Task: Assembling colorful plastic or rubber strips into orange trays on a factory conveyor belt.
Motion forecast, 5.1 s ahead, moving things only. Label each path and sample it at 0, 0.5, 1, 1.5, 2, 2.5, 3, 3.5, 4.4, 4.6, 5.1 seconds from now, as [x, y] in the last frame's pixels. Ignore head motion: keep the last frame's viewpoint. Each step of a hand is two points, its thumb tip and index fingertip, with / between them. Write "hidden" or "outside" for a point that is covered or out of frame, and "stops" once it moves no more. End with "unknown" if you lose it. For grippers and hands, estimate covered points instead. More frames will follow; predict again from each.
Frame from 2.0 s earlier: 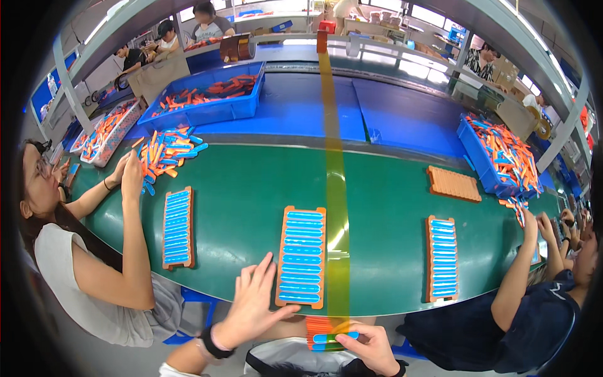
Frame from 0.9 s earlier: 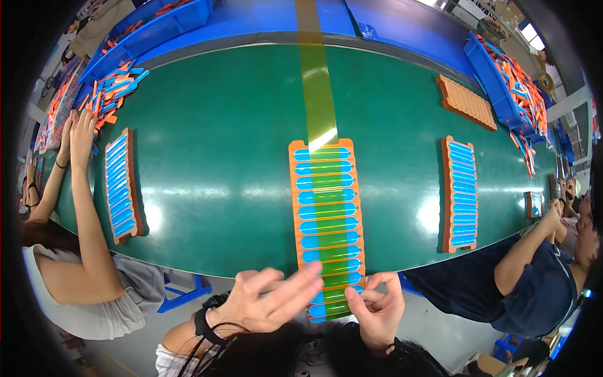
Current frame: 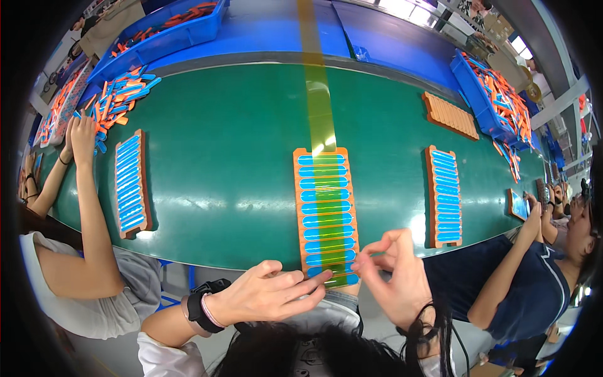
yellow tape with blue strips attached: [330, 231] [331, 228] [327, 212] [323, 206] [379, 205] [355, 204] [341, 217] [299, 214] [234, 205] [290, 205] [321, 223]
orange grooved tray: [325, 213] [325, 213] [325, 213] [325, 213] [325, 213] [319, 207] [209, 95] [78, 191] stops
orange grooved tray: [444, 197] [444, 197] [444, 197] [444, 197] [444, 197] [444, 197] [444, 197] [444, 197] [305, 176] [278, 164] [278, 164]
left hand: [303, 290]/[315, 288] [315, 196]/[320, 164] [326, 87]/[329, 96] [317, 101]/[319, 109] [293, 97]/[298, 79] [297, 176]/[330, 160] [189, 96]/[196, 72] [284, 152]/[298, 152] [211, 128]/[236, 134] [266, 139]/[275, 144] [324, 159]/[329, 164]
right hand: [358, 261]/[379, 247] [338, 259]/[355, 246] [331, 243]/[349, 229] [324, 122]/[341, 108] [410, 136]/[389, 132] [385, 141]/[379, 150] [355, 162]/[345, 171] [425, 255]/[471, 233] [292, 243]/[342, 197] [332, 220]/[349, 181] [335, 157]/[335, 175]

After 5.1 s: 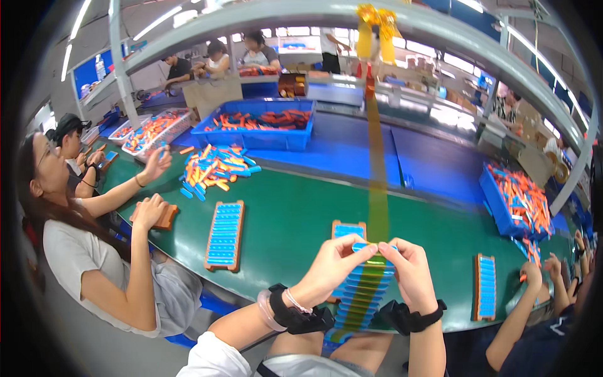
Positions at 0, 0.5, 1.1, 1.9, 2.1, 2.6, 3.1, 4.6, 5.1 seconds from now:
yellow tape with blue strips attached: [364, 287] [360, 343] [354, 344] [355, 337] [356, 337] [361, 300] [362, 286] [336, 272] [330, 284]
orange grooved tray: [348, 247] [348, 247] [358, 282] [358, 289] [358, 289] [358, 289] [358, 289] [370, 243] [444, 216]
left hand: [372, 251]/[374, 254] [337, 331]/[334, 314] [331, 345]/[329, 311] [323, 339]/[353, 347] [326, 345]/[355, 347] [329, 341]/[357, 343] [370, 203]/[370, 211] [346, 209]/[350, 189] [333, 251]/[339, 240]
right hand: [378, 250]/[376, 261] [362, 346]/[363, 346] [363, 342]/[374, 335] [364, 338]/[380, 336] [363, 341]/[380, 337] [368, 317]/[384, 308] [361, 313]/[374, 305] [378, 264]/[366, 217] [443, 238]/[446, 201]

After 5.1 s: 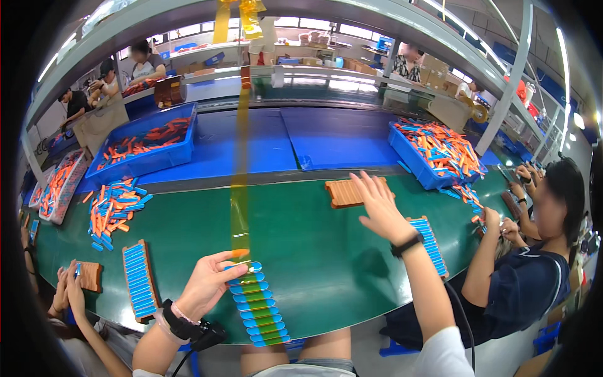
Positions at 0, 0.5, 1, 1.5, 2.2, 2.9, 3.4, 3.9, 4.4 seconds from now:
yellow tape with blue strips attached: [255, 302] [262, 301] [243, 302] [267, 293] [317, 347] [316, 351] [312, 348] [303, 312] [295, 297]
orange grooved tray: [427, 248] [428, 251] [320, 286] [268, 273] [268, 273] [286, 298] [289, 293] stops
left hand: [244, 268]/[248, 252] [243, 259]/[252, 251] [217, 261]/[235, 264] [252, 258]/[257, 255] [307, 353]/[307, 350] [295, 357]/[272, 323] [283, 352]/[269, 322] [288, 354]/[298, 349] [293, 349]/[299, 343]
right hand: [365, 213]/[357, 175] [424, 287]/[459, 259] [318, 336]/[360, 297] [277, 264]/[274, 256] [319, 347]/[320, 345] [324, 346]/[334, 335] [320, 343]/[335, 336] [349, 327]/[357, 322] [307, 322]/[319, 309]

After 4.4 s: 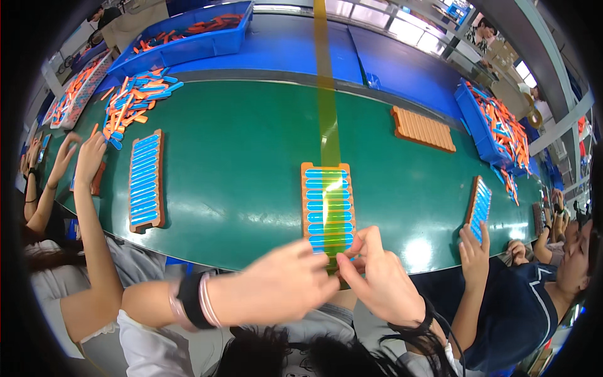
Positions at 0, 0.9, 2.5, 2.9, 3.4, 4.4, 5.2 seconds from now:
yellow tape with blue strips attached: [334, 226] [332, 215] [254, 223] [272, 223] [276, 225] [320, 222] [332, 304]
orange grooved tray: [328, 215] [328, 215] [338, 129] [452, 147] [460, 152] stops
orange grooved tray: [478, 209] [478, 209] [478, 209] [478, 209] [434, 217] [322, 192] [321, 193]
left hand: [313, 292]/[322, 285] [330, 133]/[329, 139] [239, 172]/[250, 175] [269, 178]/[270, 175] [266, 176]/[268, 175] [316, 165]/[318, 171] [300, 254]/[294, 217]
right hand: [341, 260]/[358, 248] [327, 147]/[342, 140] [322, 149]/[301, 118] [440, 155]/[431, 123] [430, 267]/[467, 225] [336, 169]/[327, 174] [334, 302]/[338, 295]

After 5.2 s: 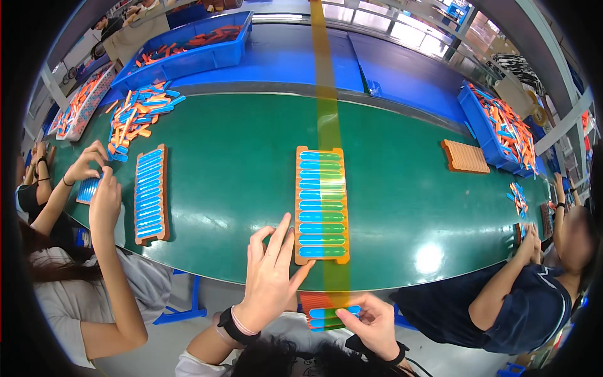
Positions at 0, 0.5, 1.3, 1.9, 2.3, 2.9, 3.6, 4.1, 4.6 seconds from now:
yellow tape with blue strips attached: [334, 316] [331, 302] [328, 254] [329, 241] [328, 231] [335, 230] [360, 221] [350, 229] [347, 225]
orange grooved tray: [321, 205] [324, 234] [325, 235] [325, 235] [325, 235] [325, 235] [313, 223] [229, 112] [223, 110]
left hand: [302, 267]/[293, 230] [302, 306]/[294, 268] [307, 310]/[309, 310] [326, 125]/[306, 118] [327, 130]/[328, 135] [339, 100]/[346, 109] [316, 226]/[338, 218] [208, 134]/[231, 95] [217, 246]/[163, 214]
right hand: [337, 314]/[341, 307] [344, 297]/[362, 292] [374, 276]/[389, 269] [335, 278]/[351, 262] [331, 242]/[348, 225] [343, 164]/[351, 161] [389, 151]/[388, 170] [371, 167]/[367, 183] [366, 163]/[369, 180]

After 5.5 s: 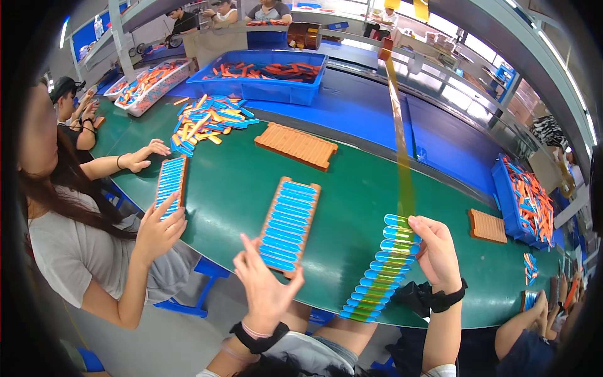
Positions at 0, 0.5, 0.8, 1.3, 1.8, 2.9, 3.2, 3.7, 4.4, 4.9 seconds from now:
yellow tape with blue strips attached: [388, 267] [355, 325] [343, 335] [350, 331] [352, 329] [360, 289] [366, 280] [365, 274] [366, 275] [347, 245]
orange grooved tray: [287, 226] [345, 245] [355, 262] [362, 276] [363, 273] [363, 273] [363, 273] [363, 273] [363, 273] [368, 283]
left hand: [295, 272]/[241, 236] [321, 295]/[311, 251] [328, 315]/[328, 278] [324, 332]/[331, 292] [325, 328]/[331, 297] [322, 328]/[326, 331] [332, 332]/[340, 328] [387, 184]/[384, 186] [383, 191]/[383, 197] [373, 130]/[388, 112]
right hand: [414, 218]/[405, 226] [364, 324]/[363, 326] [346, 338]/[346, 333] [360, 332]/[376, 330] [361, 332]/[376, 330] [392, 323]/[404, 318] [364, 311]/[380, 299] [361, 306]/[377, 297] [387, 208]/[399, 202] [361, 260]/[379, 209]

